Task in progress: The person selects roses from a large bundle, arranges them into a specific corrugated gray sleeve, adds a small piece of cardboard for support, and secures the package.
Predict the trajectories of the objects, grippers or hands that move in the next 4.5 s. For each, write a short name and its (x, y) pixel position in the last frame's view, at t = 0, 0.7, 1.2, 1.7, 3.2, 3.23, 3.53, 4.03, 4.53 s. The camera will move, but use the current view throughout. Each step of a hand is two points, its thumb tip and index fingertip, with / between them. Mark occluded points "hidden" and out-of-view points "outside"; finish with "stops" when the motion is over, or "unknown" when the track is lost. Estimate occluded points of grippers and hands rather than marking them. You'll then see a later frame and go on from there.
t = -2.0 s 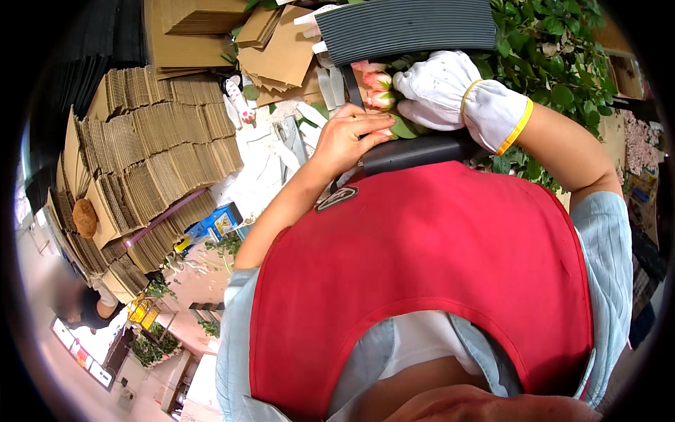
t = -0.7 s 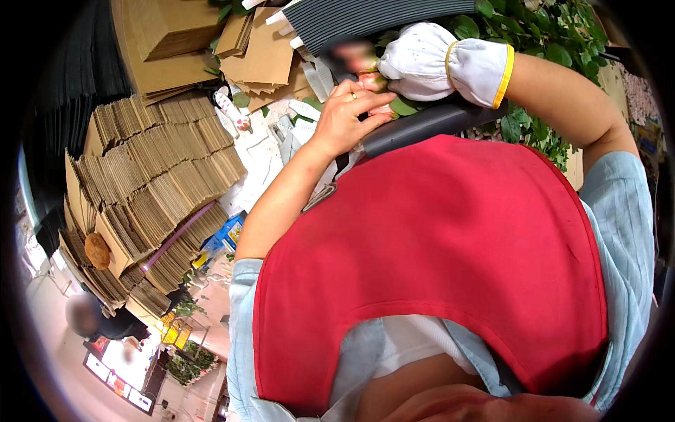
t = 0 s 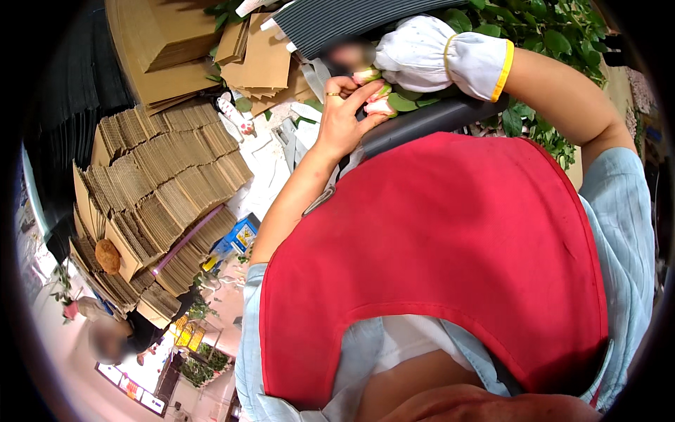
pink rose with leafy stem: (366, 77) (371, 76) (347, 79) (342, 73) (375, 85) (375, 85) (368, 87) (358, 76) (359, 67)
left hand: (384, 118)/(379, 85) (383, 118)/(378, 86) (359, 109)/(363, 85) (355, 100)/(360, 76) (391, 107)/(384, 83) (391, 108)/(383, 82) (376, 98)/(371, 75) (364, 92)/(359, 63) (365, 86)/(358, 58)
right hand: (417, 77)/(408, 67) (427, 86)/(423, 79) (506, 87)/(511, 67) (468, 61)/(465, 48) (382, 54)/(389, 48) (378, 53)/(386, 48) (401, 67)/(397, 61) (502, 20)/(498, 1) unknown

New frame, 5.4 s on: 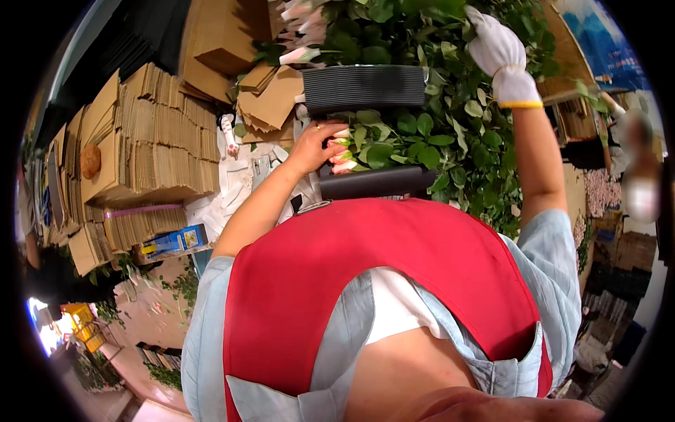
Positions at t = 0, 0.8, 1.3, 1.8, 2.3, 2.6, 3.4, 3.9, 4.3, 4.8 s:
pink rose with leafy stem: (342, 134) (340, 140) (340, 142) (340, 145) (340, 148) (342, 154) (345, 143) hidden hidden hidden
pink rose with leafy stem: (304, 55) (353, 112) (379, 126) (336, 124) (336, 131) (336, 131) (336, 131) hidden hidden hidden
white mesh bud sleeve: (298, 56) (347, 115) (344, 142) (343, 144) hidden hidden hidden hidden hidden hidden
dark gray wrapping sheet: (374, 183) (374, 183) (374, 183) (374, 183) (374, 183) (374, 183) (374, 183) (342, 153) (360, 142) (360, 142)
small brown cardboard piece: (274, 97) (274, 97) (274, 97) (274, 97) (274, 97) (274, 97) (274, 97) (274, 97) (253, 113) (375, 142)
left hand: (339, 149)/(343, 124) (345, 153)/(345, 130) (333, 139)/(341, 136) (341, 150)/(346, 133) (320, 173)/(319, 161) (343, 174)/(345, 147) (346, 164)/(345, 139) (331, 127)/(322, 113) (320, 121)/(319, 118) (327, 111)/(323, 104)
right hand: (478, 30)/(471, 9) (372, 121)/(373, 111) (415, 123)/(424, 121) (364, 126)/(346, 113) (386, 148)/(364, 130) (364, 173)/(369, 172) (432, 210)/(403, 200) (358, 151)/(332, 133) (231, 76)/(224, 76) (404, 137)/(404, 150)

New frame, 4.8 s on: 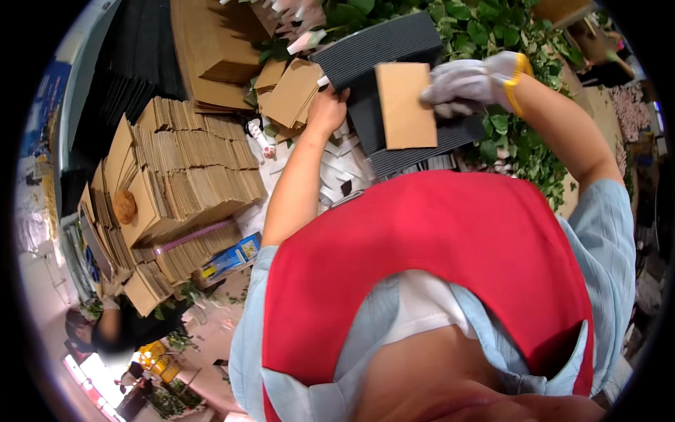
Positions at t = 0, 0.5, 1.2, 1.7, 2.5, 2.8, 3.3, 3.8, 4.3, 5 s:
small brown cardboard piece: (406, 105) (369, 117) (382, 113) (375, 99) (375, 108) (380, 105) stops
pair of pink roses: hidden hidden hidden hidden hidden hidden (320, 56) outside (368, 117) (399, 133)
white mesh bud sleeve: hidden hidden hidden hidden hidden hidden (297, 52) outside (341, 103) hidden
white mesh bud sleeve: hidden hidden hidden hidden (304, 43) (304, 43) (334, 56) outside (378, 129) (396, 137)
left hand: (347, 90)/(340, 85) (345, 99)/(340, 99) (339, 98)/(337, 98) (373, 118)/(381, 110) (380, 153)/(390, 134) (394, 156)/(400, 123) (398, 114)/(359, 73) (392, 132)/(390, 116) (386, 142)/(381, 120) (362, 148)/(362, 144)
right hand: (432, 93)/(437, 105) (395, 116)/(398, 102) (398, 120)/(419, 116) (413, 102)/(423, 101) (454, 77)/(453, 64) (453, 82)/(457, 72) (432, 35)/(413, 13) outside (378, 96)/(371, 88) (417, 128)/(404, 123)

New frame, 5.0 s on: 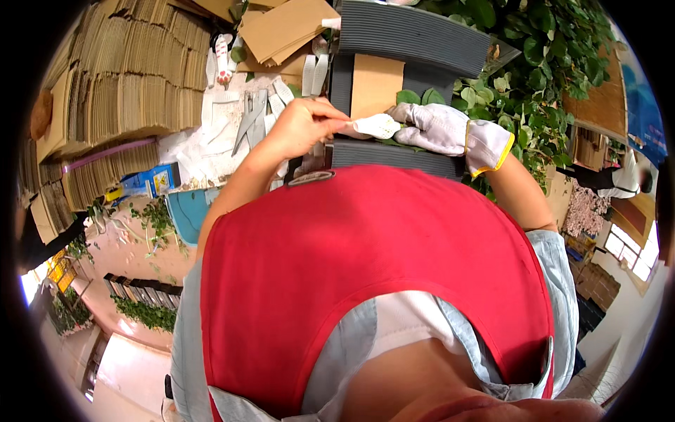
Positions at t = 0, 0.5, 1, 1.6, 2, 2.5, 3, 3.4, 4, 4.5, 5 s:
pair of pink roses: (380, 127) (381, 123) (373, 126) (365, 109) (363, 117) (354, 116) (365, 112) (359, 114) (359, 110) (364, 112) (368, 117)
white mesh bud sleeve: (373, 127) (376, 121) (349, 124) hidden hidden hidden hidden hidden hidden hidden hidden
pair of pink roses: hidden hidden hidden hidden hidden hidden outside (378, 4) outside (358, 19) (344, 68)
pair of white mesh bud sleeves: hidden hidden hidden hidden hidden hidden outside (374, 5) outside (349, 19) (328, 68)
left hand: (333, 119)/(335, 115) (356, 126)/(347, 118) (318, 129)/(306, 115) (361, 138)/(375, 121) (346, 137)/(363, 107) (340, 134)/(353, 108) (351, 127)/(364, 100) (347, 129)/(360, 103) (344, 124)/(358, 99) (346, 117)/(364, 94) (266, 45)/(318, 31)
right hand: (401, 134)/(391, 119) (403, 128)/(388, 114) (403, 131)/(389, 116) (403, 114)/(385, 94) (482, 129)/(484, 119) (452, 73)/(455, 63) (533, 51)/(542, 51) (487, 78)/(489, 78) (491, 70)/(497, 65) unknown

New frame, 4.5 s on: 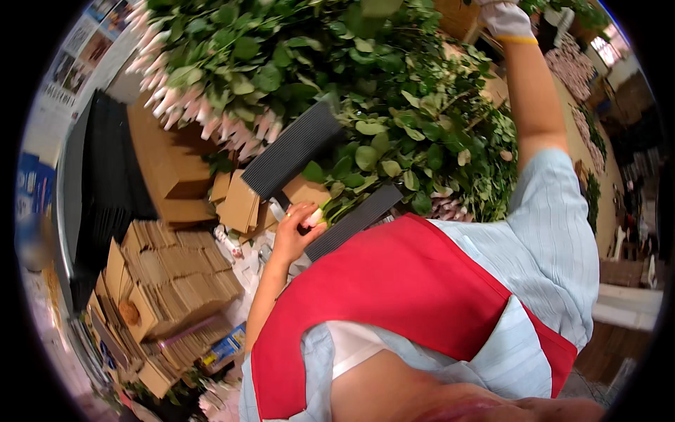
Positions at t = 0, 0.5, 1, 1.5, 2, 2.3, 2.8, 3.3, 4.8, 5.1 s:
pair of pink roses: (261, 175) (265, 217) (297, 159) (299, 190) (297, 200) (310, 196) (296, 203) (306, 208) hidden (313, 210)
pair of white mesh bud sleeves: (257, 179) (261, 221) (245, 268) hidden hidden hidden hidden hidden hidden hidden
pink rose with leafy stem: hidden hidden hidden hidden hidden hidden hidden hidden (315, 195) (344, 166)
left hand: (317, 227)/(312, 205) (226, 235)/(244, 206) (245, 265)/(238, 257) (333, 228)/(322, 206) (329, 224)/(322, 207) (324, 218)/(312, 196) (307, 208)/(303, 199) (315, 213)/(304, 192) (318, 203)/(307, 187) (298, 197)/(309, 191)
right hand: outside (355, 98)/(337, 88) (404, 92)/(390, 80) (332, 193)/(319, 183) (320, 186)/(320, 180) (318, 183)/(318, 181) (407, 142)/(404, 132) (341, 22)/(343, 17) (329, 184)/(332, 180) (355, 153)/(359, 148)

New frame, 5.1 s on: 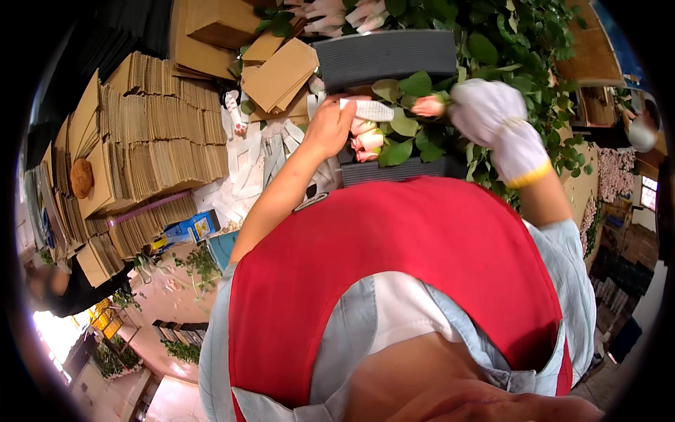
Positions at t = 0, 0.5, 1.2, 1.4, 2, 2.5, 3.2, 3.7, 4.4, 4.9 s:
pink rose with leafy stem: (428, 107) (363, 91) (359, 94) (363, 94) (362, 94) (362, 93) (363, 91) hidden hidden hidden
white mesh bud sleeve: (368, 110) (371, 108) (370, 145) (370, 145) (290, 226) hidden hidden hidden hidden hidden
small brown cardboard piece: (281, 75) (281, 75) (281, 75) (281, 75) (281, 75) (281, 75) (281, 75) (263, 66) (386, 141) (376, 120)
left hand: (356, 103)/(367, 103) (371, 133)/(370, 115) (373, 134)/(375, 107) (370, 129)/(372, 103) (366, 129)/(365, 103) (355, 131)/(351, 104) (372, 146)/(370, 115) (379, 145)/(368, 116) (365, 139)/(358, 112) (329, 136)/(324, 116)
right hand: (449, 104)/(455, 102) (391, 92)/(397, 86) (386, 95)/(386, 88) (387, 93)/(390, 89) (359, 130)/(353, 108) (384, 113)/(392, 107) (388, 153)/(396, 151) (280, 73)/(271, 59) (406, 121)/(417, 123) (393, 116)/(405, 129)

